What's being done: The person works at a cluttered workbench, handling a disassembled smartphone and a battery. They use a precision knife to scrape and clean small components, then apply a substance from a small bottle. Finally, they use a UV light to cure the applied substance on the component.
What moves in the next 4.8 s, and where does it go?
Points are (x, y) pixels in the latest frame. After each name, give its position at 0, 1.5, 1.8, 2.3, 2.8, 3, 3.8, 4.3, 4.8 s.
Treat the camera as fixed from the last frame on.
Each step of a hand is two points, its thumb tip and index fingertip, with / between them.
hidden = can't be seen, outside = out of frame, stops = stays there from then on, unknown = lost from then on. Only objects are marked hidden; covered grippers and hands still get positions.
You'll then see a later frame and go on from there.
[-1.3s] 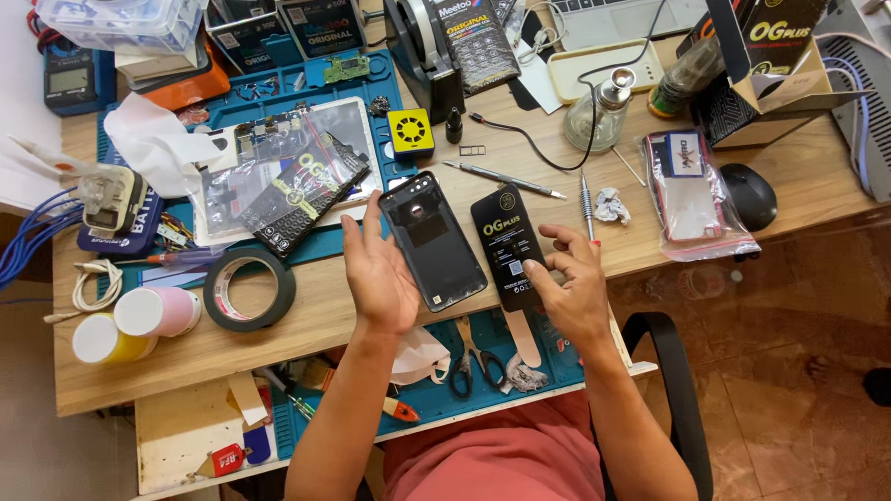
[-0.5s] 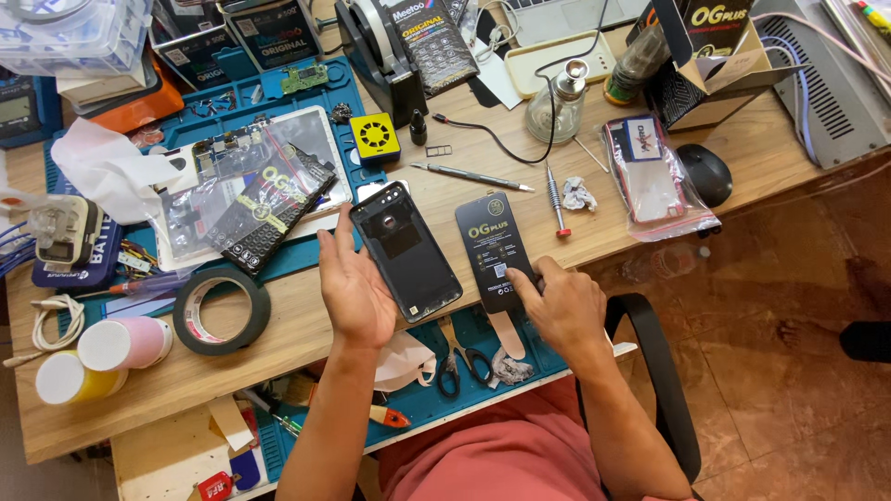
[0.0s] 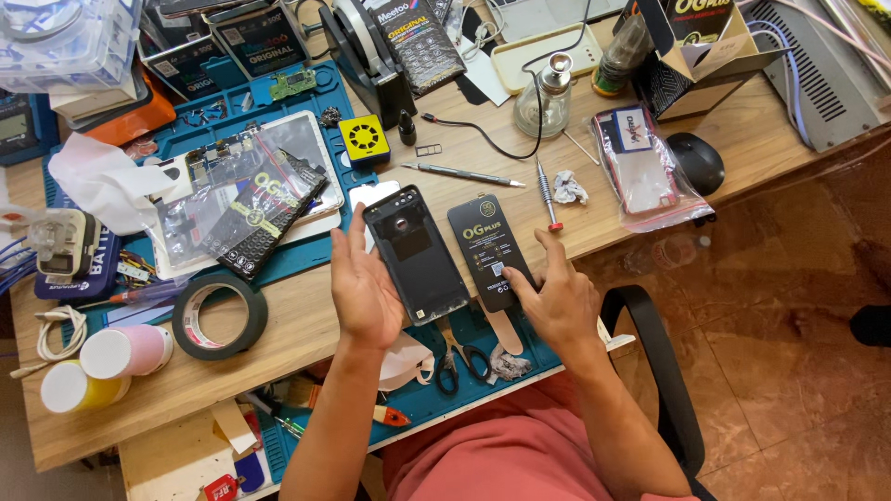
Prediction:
black phone back housing: (415, 255) (485, 276) (482, 275) (488, 291) (469, 303) (466, 302) (434, 303) (385, 273) (390, 262)
black OG Plus screen protector: (490, 252) (479, 224) stops
left hand: (330, 237)/(362, 204) (457, 259)/(467, 254) (449, 258)/(463, 249) (454, 273)/(468, 264) (456, 271)/(470, 264) (452, 269)/(465, 262) (413, 270)/(425, 261) (352, 262)/(365, 256) (349, 255)/(353, 250)
right hand: (508, 272)/(539, 234) (523, 236)/(513, 220) (526, 232)/(519, 214) (526, 239)/(518, 226) (492, 265)/(485, 265) (487, 267)/(479, 267) (434, 273)/(440, 271) (395, 252)/(393, 253) (423, 252)/(417, 231)

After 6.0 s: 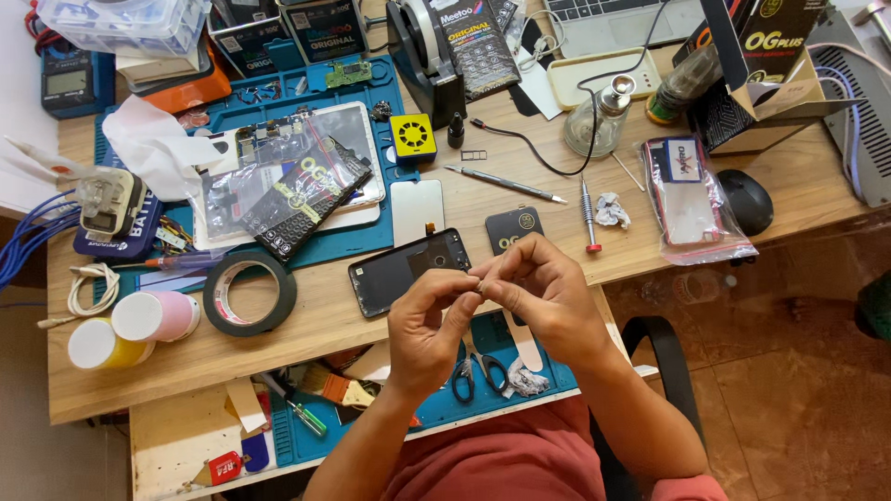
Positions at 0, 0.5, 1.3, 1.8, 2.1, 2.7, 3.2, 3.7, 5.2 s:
tiny thin phone component: (480, 283) (504, 271) (527, 222) (525, 224) (518, 230) (529, 246) (529, 251) (527, 248) (514, 254)
left hand: (474, 293)/(478, 280) (489, 278)/(499, 272) (516, 232)/(524, 228) (515, 231)/(521, 236) (515, 236)/(522, 244) (524, 250)/(530, 255) (526, 256)/(532, 260) (516, 257)/(524, 255) (510, 259)/(520, 257)
right hand: (488, 288)/(502, 275) (522, 272)/(521, 263) (536, 223)/(539, 220) (534, 236)/(561, 234) (539, 251)/(548, 254) (539, 261)/(546, 255) (537, 264)/(534, 251) (539, 257)/(537, 248) (523, 254)/(518, 257)

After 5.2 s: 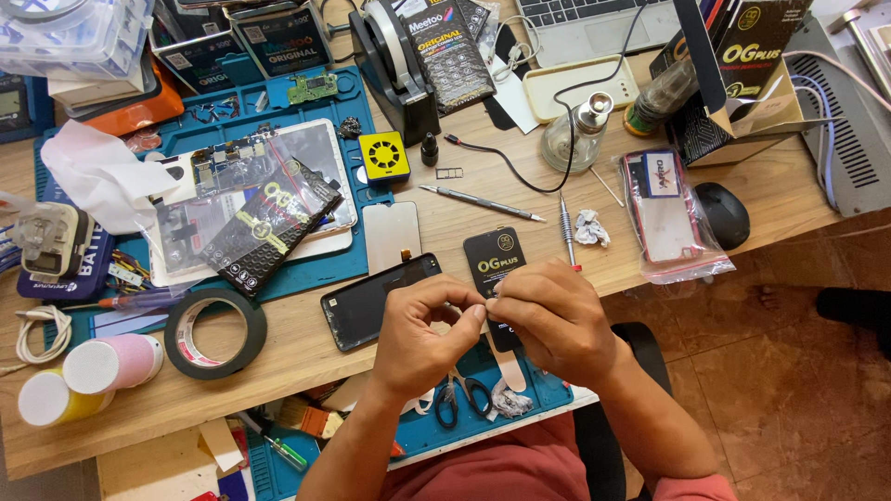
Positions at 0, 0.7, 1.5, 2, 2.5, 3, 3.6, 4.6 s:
tiny thin phone component: (486, 303) (487, 303) (434, 318) (386, 314) (381, 296) hidden hidden hidden
silver precision knife: (482, 202) (482, 202) (482, 202) (453, 194) (456, 203) (494, 160) (452, 161) (447, 162)
left hand: (483, 307)/(493, 303) (477, 302)/(486, 294) (428, 322)/(431, 322) (382, 318)/(385, 315) (374, 298)/(379, 293) (360, 254)/(361, 257) (370, 241)/(371, 245) (365, 241)/(366, 247)
right hand: (496, 306)/(490, 310) (497, 301)/(492, 301) (550, 230)/(554, 225) (465, 209)/(467, 194) (471, 215)/(469, 198) (491, 164)/(493, 153) (435, 169)/(450, 158) (428, 165)/(446, 158)

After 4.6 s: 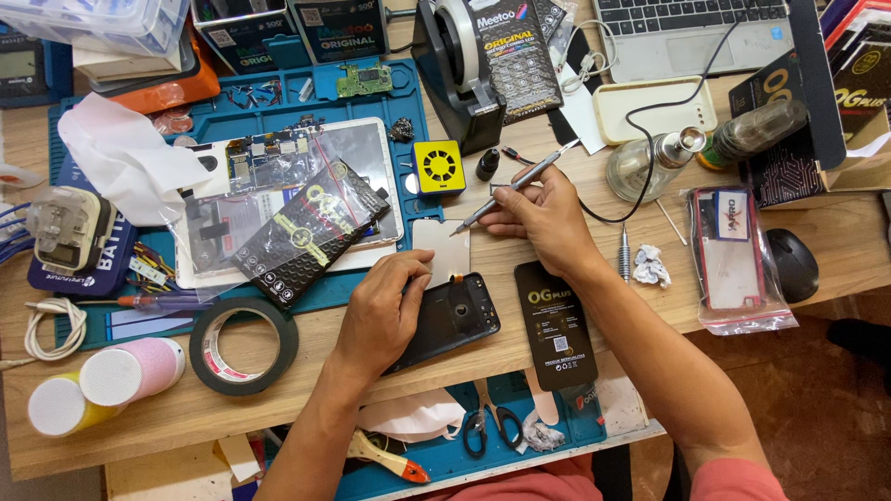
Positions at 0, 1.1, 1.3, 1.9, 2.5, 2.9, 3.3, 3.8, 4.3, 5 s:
tiny thin phone component: hidden hidden hidden hidden (539, 341) (544, 340) (550, 348) (552, 366) (559, 372) (564, 384)
silver precision knife: (517, 185) (508, 181) (506, 182) (573, 209) (678, 300) (695, 315) (694, 328) (703, 362) (707, 366) (708, 381)
left hand: (426, 270)/(426, 277) (428, 273)/(428, 277) (426, 272)/(429, 277) (425, 277)/(425, 281) (524, 337)/(534, 335) (536, 337)/(536, 339) (542, 348)/(543, 346) (545, 365)/(546, 359) (551, 373)/(556, 367) (557, 383)/(559, 380)
right hand: (496, 187)/(512, 179) (489, 185)/(505, 176) (487, 184)/(504, 177) (561, 208)/(573, 198) (659, 294)/(676, 277) (674, 306)/(680, 294) (670, 321)/(684, 306) (668, 364)/(689, 337) (675, 367)/(691, 346) (677, 381)/(690, 360)

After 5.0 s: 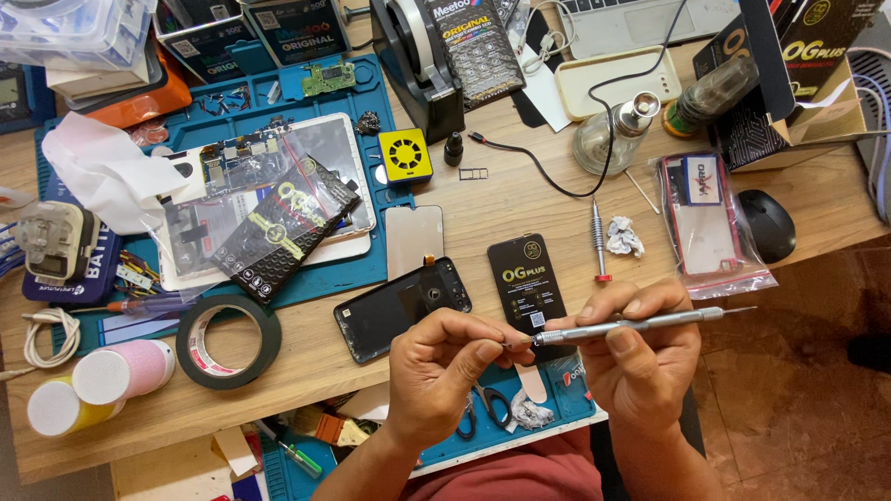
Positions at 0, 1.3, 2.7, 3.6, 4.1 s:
tiny thin phone component: (505, 345) (506, 361) (506, 354) (515, 363) (507, 364)
silver precision knife: (629, 326) (636, 338) (702, 359) (587, 417) (571, 417)
left hand: (497, 344)/(501, 342) (498, 364)/(502, 355) (498, 358)/(502, 353) (506, 369)/(511, 363) (493, 363)/(492, 356)
right hand: (615, 335)/(630, 314) (613, 351)/(637, 333) (714, 362)/(676, 346) (524, 373)/(528, 367) (516, 368)/(520, 359)

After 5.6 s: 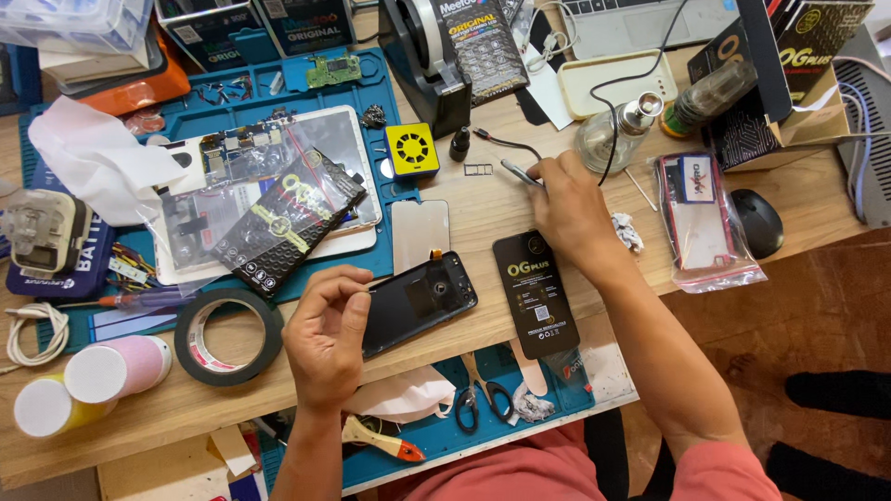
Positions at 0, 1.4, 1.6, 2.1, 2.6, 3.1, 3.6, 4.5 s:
tiny thin phone component: (376, 284) hidden hidden hidden hidden hidden (402, 219) (402, 218)
silver precision knife: (526, 177) (567, 212) stops
small black bottle: (459, 149) (416, 219) (422, 221) (418, 215) (399, 192) (452, 177) (453, 203) (446, 208)
small black bottle cap: (462, 135) (425, 210) (431, 216) (460, 186) (478, 201) hidden hidden hidden
left hand: (363, 291)/(365, 294) (384, 184)/(394, 182) (388, 188)/(403, 186) (383, 188)/(395, 185) (367, 166)/(374, 164) (368, 171)/(378, 173) (379, 194)/(387, 199) (381, 197)/(388, 201)
right hand: (532, 189)/(533, 176) (419, 236)/(402, 173) (438, 231)/(405, 203) (449, 198)/(426, 185) (447, 205)/(451, 168) (447, 194)/(434, 163) (452, 212)/(439, 192) (449, 215)/(433, 202)

